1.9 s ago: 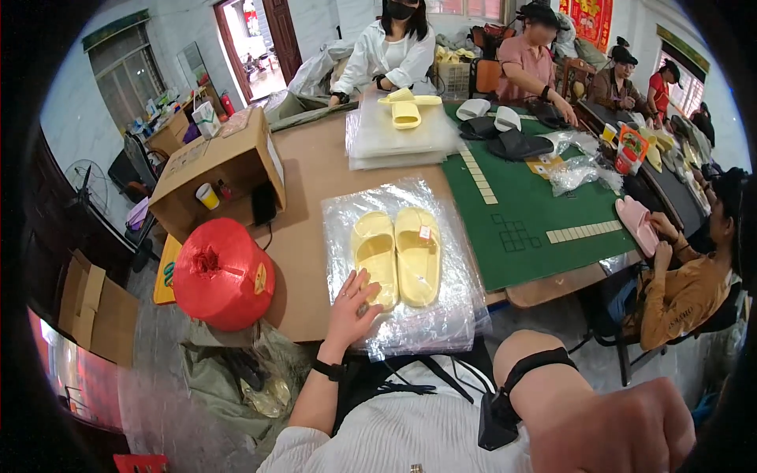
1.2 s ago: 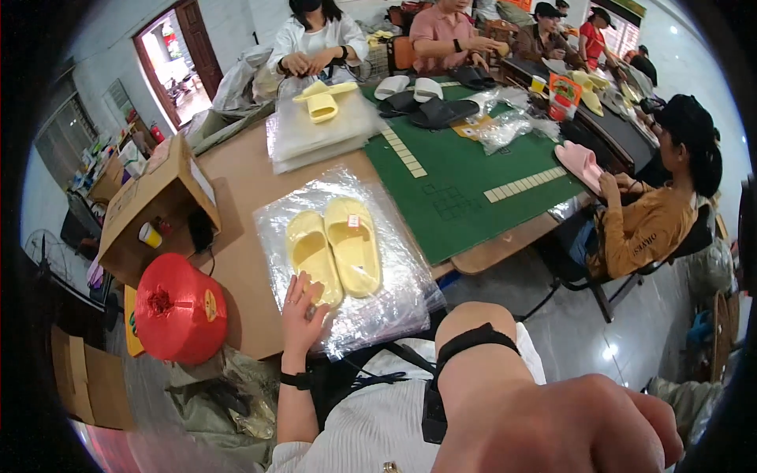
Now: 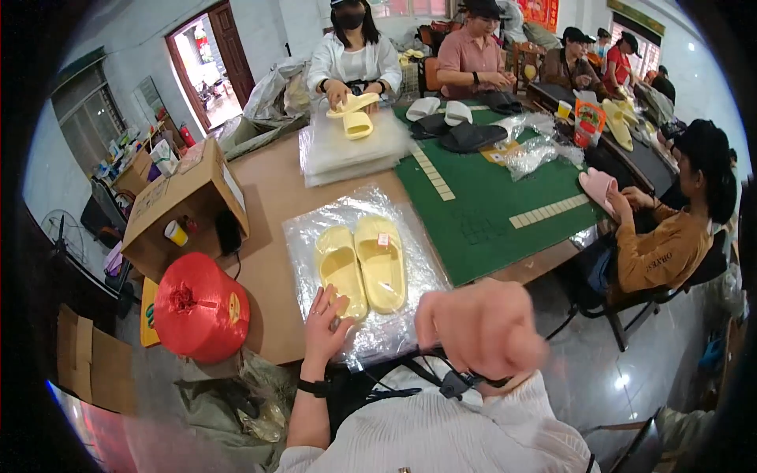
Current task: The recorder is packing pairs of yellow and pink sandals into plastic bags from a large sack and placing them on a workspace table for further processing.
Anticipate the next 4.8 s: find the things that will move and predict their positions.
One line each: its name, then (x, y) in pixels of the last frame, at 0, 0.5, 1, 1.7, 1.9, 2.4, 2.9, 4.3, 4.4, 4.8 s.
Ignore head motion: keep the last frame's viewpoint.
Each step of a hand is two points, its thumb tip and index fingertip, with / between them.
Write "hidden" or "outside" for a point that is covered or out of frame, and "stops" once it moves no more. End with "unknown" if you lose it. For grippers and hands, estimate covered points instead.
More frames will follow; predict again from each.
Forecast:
bagged pair of yellow sandals: (361, 267) (361, 267) (360, 271) (358, 270) (364, 268) (365, 270) (360, 272) (366, 280) (364, 280) (331, 282)
left hand: (348, 323)/(342, 302) (351, 321)/(340, 301) (339, 321)/(328, 322) (336, 327)/(334, 324) (324, 328)/(326, 327) (338, 353)/(339, 345) (334, 341)/(338, 334) (331, 325)/(334, 325) (330, 322)/(335, 319) (361, 335)/(359, 314)
right hand: (485, 343)/(479, 363) (402, 316)/(407, 298) (421, 283)/(430, 276) (429, 289)/(427, 287) (426, 286)/(424, 290) (440, 298)/(433, 290) (447, 299)/(441, 291) (416, 294)/(421, 276) (416, 299)/(421, 275) (386, 328)/(399, 292)

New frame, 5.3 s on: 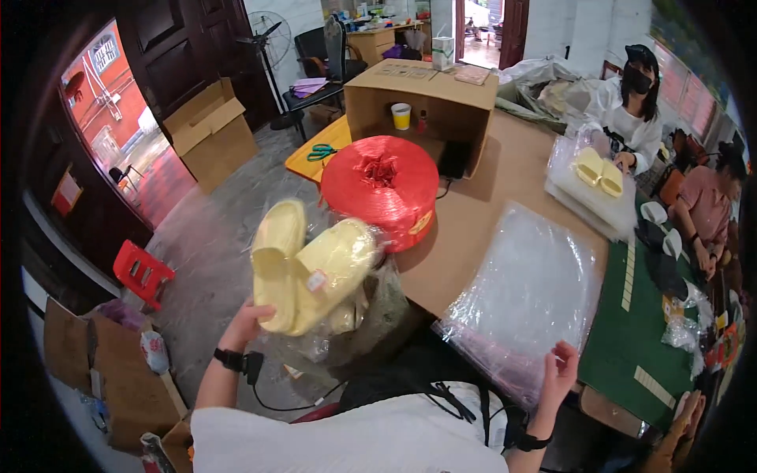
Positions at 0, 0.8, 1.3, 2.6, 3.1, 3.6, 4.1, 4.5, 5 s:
large green woven sack: (349, 322) (349, 322) (330, 290) (322, 285) (312, 286) (321, 287) (320, 295) (308, 292) (314, 296)
left hand: (275, 310)/(285, 295) (317, 295)/(307, 303) (280, 294)/(273, 294) (287, 283)/(284, 279) (247, 284)/(231, 280) (360, 314)/(343, 280) (323, 339)/(324, 333) (316, 384)/(315, 379) (348, 321)/(345, 314)
right hand: (544, 358)/(558, 343) (548, 354)/(550, 352) (552, 357)/(553, 357) (545, 353)/(547, 353) (543, 352)/(546, 352) (542, 354)/(545, 354) (542, 353)/(544, 351) (544, 350)/(547, 349) (522, 355)/(527, 345)

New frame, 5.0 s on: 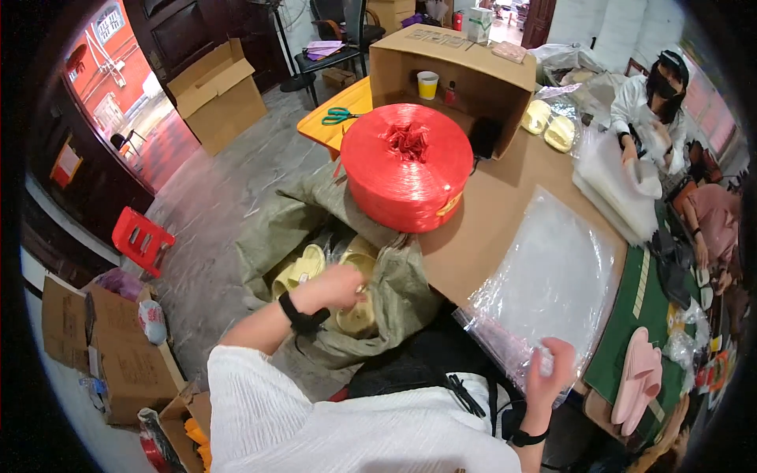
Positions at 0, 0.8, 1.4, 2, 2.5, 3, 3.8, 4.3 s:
large green woven sack: (335, 284) (322, 275) (328, 257) (334, 258) (459, 335) stops
bagged pair of black sandals: hidden (308, 281) (316, 278) (304, 271) (342, 284) stops
left hand: (361, 302)/(357, 293) (305, 355)/(317, 339) (359, 288)/(371, 269) (332, 294)/(326, 261) (451, 362)/(476, 329) (548, 402)/(592, 372) (658, 284)/(668, 249) (613, 335)/(628, 310)
right hand: (540, 352)/(547, 344) (422, 345)/(418, 340) (434, 353)/(430, 343) (427, 352)/(419, 343) (470, 362)/(471, 345) (628, 385)/(635, 382) (563, 399)/(565, 391) (396, 366)/(405, 353)

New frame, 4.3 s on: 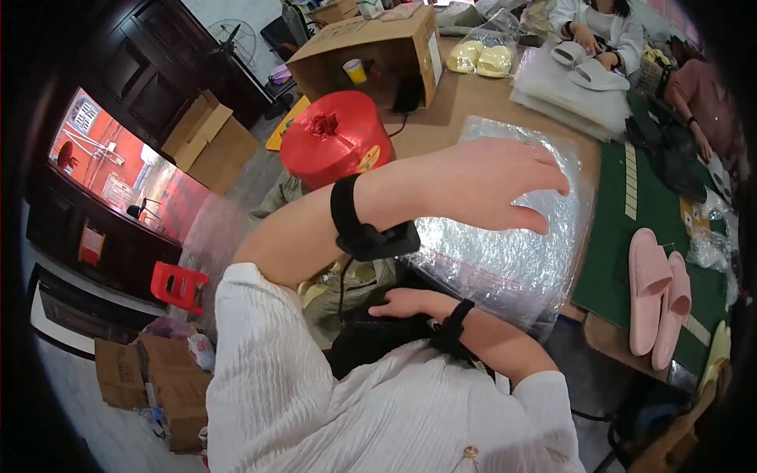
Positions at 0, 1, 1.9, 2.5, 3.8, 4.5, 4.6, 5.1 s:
left hand: (538, 227)/(555, 194) (425, 141)/(452, 88) (399, 306)/(419, 288) (405, 305)/(412, 295) (434, 254)/(446, 243) (458, 254)/(475, 228) (456, 258)/(474, 229) (454, 275)/(475, 234)
right hand: (369, 317)/(388, 308) (441, 303)/(438, 306) (449, 364)/(449, 357) (458, 355)/(466, 348) (527, 331)/(530, 323) (506, 330)/(509, 323) (503, 332)/(505, 324) (618, 318)/(619, 314)

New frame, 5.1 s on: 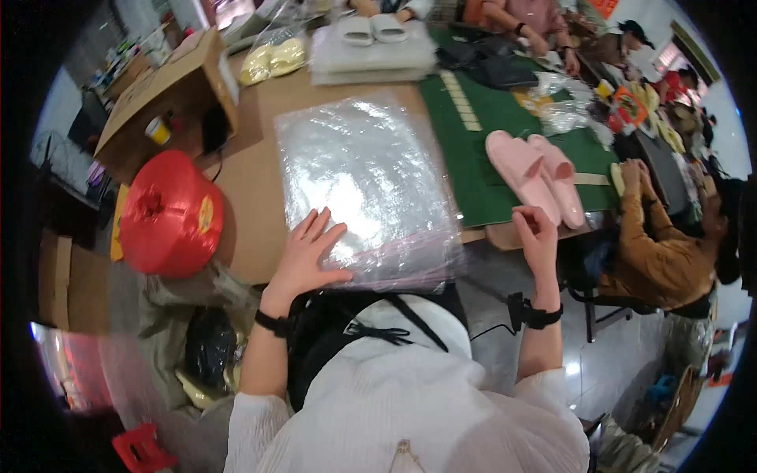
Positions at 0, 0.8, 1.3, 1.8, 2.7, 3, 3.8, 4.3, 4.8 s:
pair of pink sandals: (535, 179) (535, 179) (526, 173) (523, 173) (511, 190) (521, 230) (430, 265) (407, 246) (397, 225)
left hand: (347, 275)/(341, 227) (338, 277)/(337, 227) (343, 280)/(340, 231) (349, 277)/(342, 230) (342, 236)/(348, 224) (351, 241)/(356, 232) (365, 253)/(379, 230) (378, 275)/(402, 252) (393, 288)/(422, 272)
right hand: (517, 215)/(516, 212) (587, 157)/(588, 157) (533, 174)/(545, 169) (532, 168)/(528, 167) (519, 189)/(518, 194) (534, 229)/(529, 218) (446, 276)/(448, 262) (423, 249)/(431, 247) (413, 230)/(412, 228)

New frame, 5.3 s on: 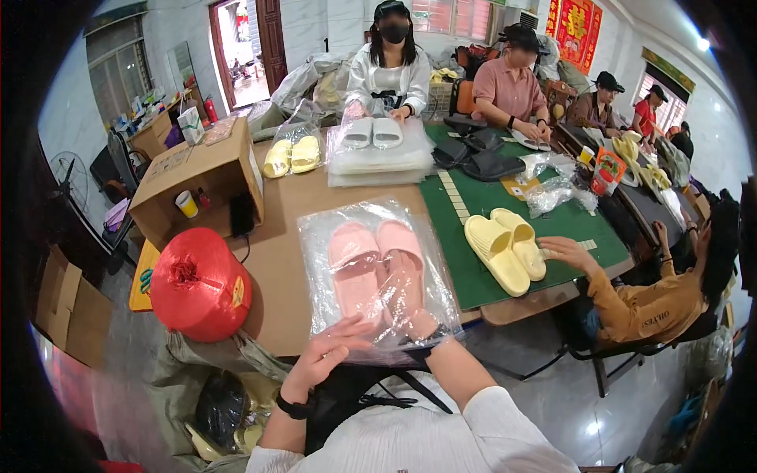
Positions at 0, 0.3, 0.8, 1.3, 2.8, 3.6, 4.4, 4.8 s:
pair of pink sandals: (377, 272) (371, 283) (373, 280) (362, 278) (349, 264) (350, 270) (376, 277) (368, 280)
left hand: (348, 351)/(368, 345) (332, 358)/(329, 331) (340, 339)/(323, 310) (332, 338)/(330, 310) (297, 326)/(296, 307) (294, 332)/(299, 328) (288, 331)/(295, 334) (346, 339)/(336, 322)
right hand: (380, 269)/(388, 263) (391, 351)/(386, 334) (395, 333)/(408, 305) (385, 328)/(393, 312) (431, 336)/(431, 339) (425, 301)/(423, 302) (452, 284)/(448, 282) (419, 301)/(427, 294)

